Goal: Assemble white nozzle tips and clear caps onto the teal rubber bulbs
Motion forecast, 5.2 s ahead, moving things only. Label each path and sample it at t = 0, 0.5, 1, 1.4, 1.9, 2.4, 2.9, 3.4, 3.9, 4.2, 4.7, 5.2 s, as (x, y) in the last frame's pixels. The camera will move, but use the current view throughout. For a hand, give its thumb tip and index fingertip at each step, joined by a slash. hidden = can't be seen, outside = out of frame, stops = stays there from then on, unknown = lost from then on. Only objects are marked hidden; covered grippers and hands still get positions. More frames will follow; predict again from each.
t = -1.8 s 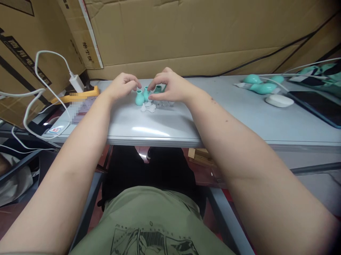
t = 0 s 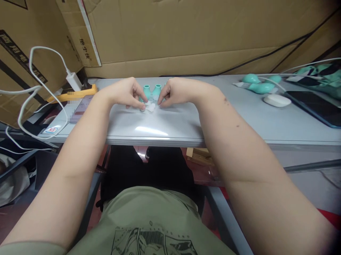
white nozzle tip: (143, 109) (143, 108) (146, 104) (151, 91) (152, 78) (153, 81) (153, 78) (153, 79) (154, 79) (153, 84) (151, 73) (152, 73)
left hand: (144, 111)/(143, 103) (141, 112)/(139, 107) (143, 109)/(139, 101) (151, 91)/(149, 86) (151, 77)/(146, 78) (150, 83)/(147, 81) (153, 81)/(144, 79) (154, 83)/(151, 79) (157, 82)/(151, 80) (155, 87)/(150, 82) (150, 78)/(149, 77) (149, 77)/(150, 77)
right hand: (164, 108)/(160, 107) (167, 106)/(168, 104) (165, 101)/(160, 103) (168, 101)/(162, 104) (156, 86)/(158, 85) (154, 83)/(155, 85) (152, 81)/(150, 81) (150, 83)/(155, 82) (146, 81)/(152, 79) (146, 87)/(153, 83) (145, 79)/(156, 74) (144, 78)/(157, 76)

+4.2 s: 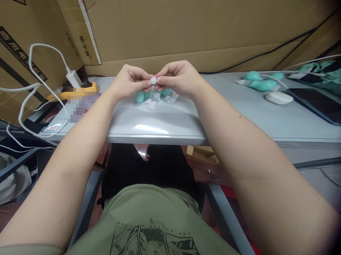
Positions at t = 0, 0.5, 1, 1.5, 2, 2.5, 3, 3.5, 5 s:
white nozzle tip: (153, 81) (152, 70) (153, 70) (154, 77) (154, 83) (155, 82) (155, 83) (140, 101) (140, 106)
left hand: (156, 84)/(150, 79) (150, 75)/(149, 74) (149, 74)/(150, 74) (157, 79)/(150, 78) (158, 85)/(149, 84) (155, 86)/(150, 84) (159, 86)/(151, 83) (136, 103)/(137, 101) (147, 94)/(148, 95)
right hand: (146, 84)/(154, 80) (145, 76)/(156, 71) (144, 75)/(158, 73) (148, 81)/(161, 75) (150, 87)/(158, 77) (149, 87)/(161, 78) (147, 87)/(161, 76) (159, 94)/(165, 91) (156, 99)/(156, 97)

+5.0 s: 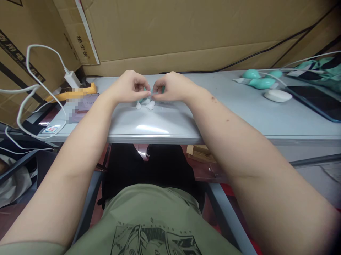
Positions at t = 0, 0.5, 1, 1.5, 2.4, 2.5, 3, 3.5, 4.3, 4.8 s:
clear plastic cap: hidden hidden (141, 62) (151, 69) stops
left hand: (146, 94)/(147, 95) (156, 89)/(154, 86) (140, 64)/(144, 69) (151, 77)/(151, 74) (149, 75)/(152, 68) (149, 75)/(153, 70) (152, 76)/(154, 74) (152, 73)/(154, 75) (151, 76)/(155, 79) (155, 76)/(156, 71)
right hand: (155, 99)/(155, 97) (142, 86)/(153, 80) (162, 111)/(160, 109) (156, 100)/(159, 96) (148, 84)/(157, 77) (146, 85)/(158, 77) (144, 81)/(155, 76) (144, 78)/(154, 74) (145, 81)/(151, 66) (146, 73)/(155, 68)

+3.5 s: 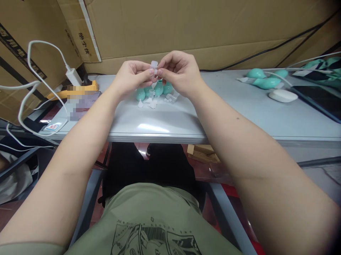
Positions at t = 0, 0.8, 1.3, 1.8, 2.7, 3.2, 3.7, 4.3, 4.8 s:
teal rubber bulb: (141, 94) (141, 94) (141, 94) (141, 94) (141, 94) (141, 94) (141, 94) (139, 90) (129, 66)
clear plastic cap: (154, 67) (156, 67) (155, 68) (156, 72) (155, 78) (155, 78) (156, 78) (168, 64) (159, 73)
left hand: (154, 71)/(157, 73) (154, 74)/(157, 78) (158, 74)/(159, 69) (154, 78)/(157, 71) (156, 83)/(155, 83) (153, 85)/(156, 83) (154, 87)/(157, 78) (141, 87)/(137, 86) (134, 57)/(130, 61)
right hand: (147, 76)/(157, 72) (148, 79)/(155, 63) (149, 70)/(158, 66) (152, 76)/(163, 70) (153, 80)/(164, 75) (152, 81)/(164, 76) (148, 81)/(166, 75) (160, 65)/(165, 59) (152, 72)/(162, 69)

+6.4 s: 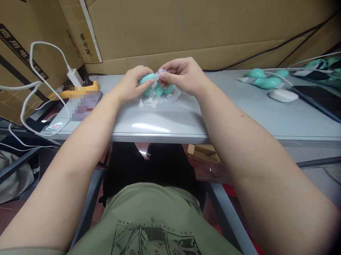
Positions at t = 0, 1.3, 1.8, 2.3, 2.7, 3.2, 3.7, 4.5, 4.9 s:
teal rubber bulb: (147, 80) (147, 79) (147, 77) (147, 78) (138, 71) (131, 71) (131, 72) (142, 79) (144, 80)
white nozzle tip: (141, 104) (141, 104) (141, 104) (141, 104) (141, 104) (140, 104) (172, 71) (164, 73) (160, 72)
clear plastic cap: (159, 74) (159, 74) (159, 72) (158, 73) (148, 63) (138, 64) (138, 64) (152, 73) (154, 74)
left hand: (155, 80)/(151, 81) (153, 81)/(151, 80) (155, 79)/(152, 77) (155, 80)/(152, 79) (147, 71)/(143, 70) (141, 68)/(135, 71) (142, 69)/(135, 70) (159, 75)/(152, 76) (160, 76)/(153, 79)
right hand: (152, 79)/(159, 75) (149, 82)/(160, 74) (147, 77)/(160, 73) (145, 75)/(157, 75) (144, 78)/(153, 68) (138, 109)/(137, 107) (167, 68)/(171, 71) (153, 63)/(165, 71) (151, 67)/(161, 70)

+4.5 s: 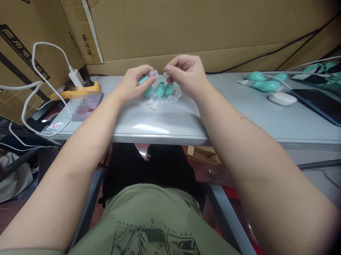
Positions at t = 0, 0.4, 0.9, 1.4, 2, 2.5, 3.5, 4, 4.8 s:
teal rubber bulb: (143, 80) (145, 82) (144, 81) (144, 82) (143, 83) (142, 82) (140, 89) (139, 93) (142, 84)
white nozzle tip: (166, 75) (162, 74) (162, 73) (160, 76) (159, 80) (159, 79) (157, 82) (155, 82) (158, 81)
clear plastic cap: (153, 74) (155, 76) (155, 75) (154, 77) (154, 80) (154, 80) (152, 82) (151, 85) (152, 81)
left hand: (160, 76)/(153, 78) (161, 78)/(154, 80) (159, 78)/(152, 80) (156, 79)/(152, 83) (155, 83)/(151, 87) (158, 82)/(150, 88) (161, 83)/(147, 93) (160, 84)/(149, 93) (156, 84)/(146, 91)
right hand: (154, 64)/(167, 72) (152, 69)/(162, 71) (154, 75)/(160, 71) (151, 77)/(159, 75) (156, 82)/(159, 79) (164, 83)/(155, 78) (160, 87)/(155, 84) (156, 88)/(155, 85) (156, 86)/(153, 82)

